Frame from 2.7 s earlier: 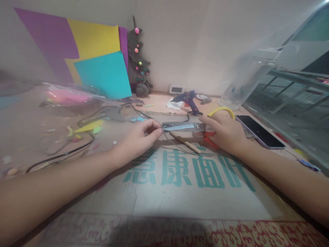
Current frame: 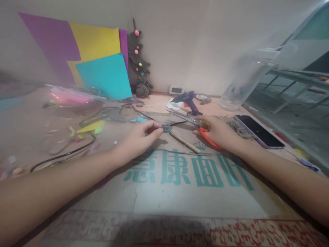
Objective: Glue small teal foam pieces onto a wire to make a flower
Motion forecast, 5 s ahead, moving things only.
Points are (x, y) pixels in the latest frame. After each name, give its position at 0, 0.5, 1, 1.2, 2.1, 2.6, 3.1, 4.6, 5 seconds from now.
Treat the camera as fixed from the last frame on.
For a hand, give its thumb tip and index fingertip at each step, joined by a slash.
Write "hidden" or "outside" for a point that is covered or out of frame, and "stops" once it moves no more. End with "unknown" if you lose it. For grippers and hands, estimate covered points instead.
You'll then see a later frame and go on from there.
dark gray flower cutout: (167, 128) (144, 132) (123, 136) (123, 136) (123, 136) (123, 136) (123, 136) (140, 135) (143, 141)

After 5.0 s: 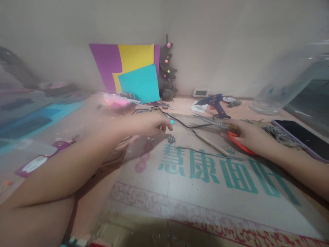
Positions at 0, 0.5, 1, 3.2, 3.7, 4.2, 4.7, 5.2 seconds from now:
scissors with yellow and red handles: (226, 127) (226, 127) (226, 127) (222, 127) (219, 127) (221, 128) (221, 128) (220, 124)
teal foam flower: (172, 122) (172, 122) (172, 122) (172, 122) (172, 122) (171, 122) (170, 122) (184, 127)
dark gray flower cutout: (171, 139) (172, 135) (167, 138) (156, 125) stops
left hand: (162, 132)/(171, 132) (169, 137)/(171, 137) (164, 136)/(158, 140) (155, 115)/(149, 120) unknown

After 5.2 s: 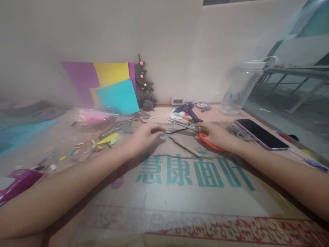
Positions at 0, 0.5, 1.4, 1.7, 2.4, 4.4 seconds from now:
dark blue hot glue gun: (187, 109) (187, 109) (187, 109) (187, 109) (204, 92) (196, 139)
teal foam flower: (163, 134) (166, 134) (168, 137) (171, 136) stops
left hand: (162, 133)/(165, 133) (166, 132)/(166, 132) (168, 134)/(166, 138) (168, 136)/(167, 138) (167, 133)/(164, 139) (166, 135)/(165, 140)
right hand: (196, 136)/(194, 125) (199, 131)/(196, 129) (199, 128)/(201, 129) (192, 116)/(195, 111) (196, 102)/(197, 105) (188, 144)/(197, 145)

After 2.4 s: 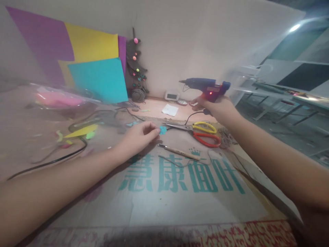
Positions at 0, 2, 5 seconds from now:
dark blue hot glue gun: (207, 88) (193, 140) (194, 138)
right hand: (196, 98)/(195, 103) (183, 144)/(192, 145) (184, 142)/(195, 142)

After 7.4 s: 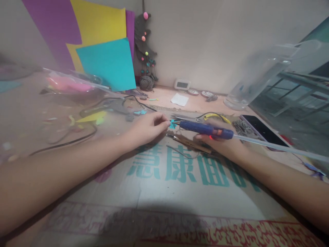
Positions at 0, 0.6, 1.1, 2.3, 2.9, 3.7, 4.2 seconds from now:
dark blue hot glue gun: (207, 130) (207, 128) (220, 112) (195, 93) stops
thin wire stem: (187, 157) (187, 157) (187, 157) (187, 157) (187, 157) (188, 142) (188, 132)
left hand: (170, 123)/(167, 129) (168, 121)/(165, 126) (168, 120)/(164, 126) (170, 120)/(165, 127) (169, 119)/(164, 126) (168, 117)/(164, 123) unknown
right hand: (195, 135)/(205, 136) (196, 132)/(207, 135) (212, 117)/(201, 124) (197, 101)/(199, 102) (198, 136)/(199, 134) (178, 153)/(180, 151) (187, 131)/(183, 128)

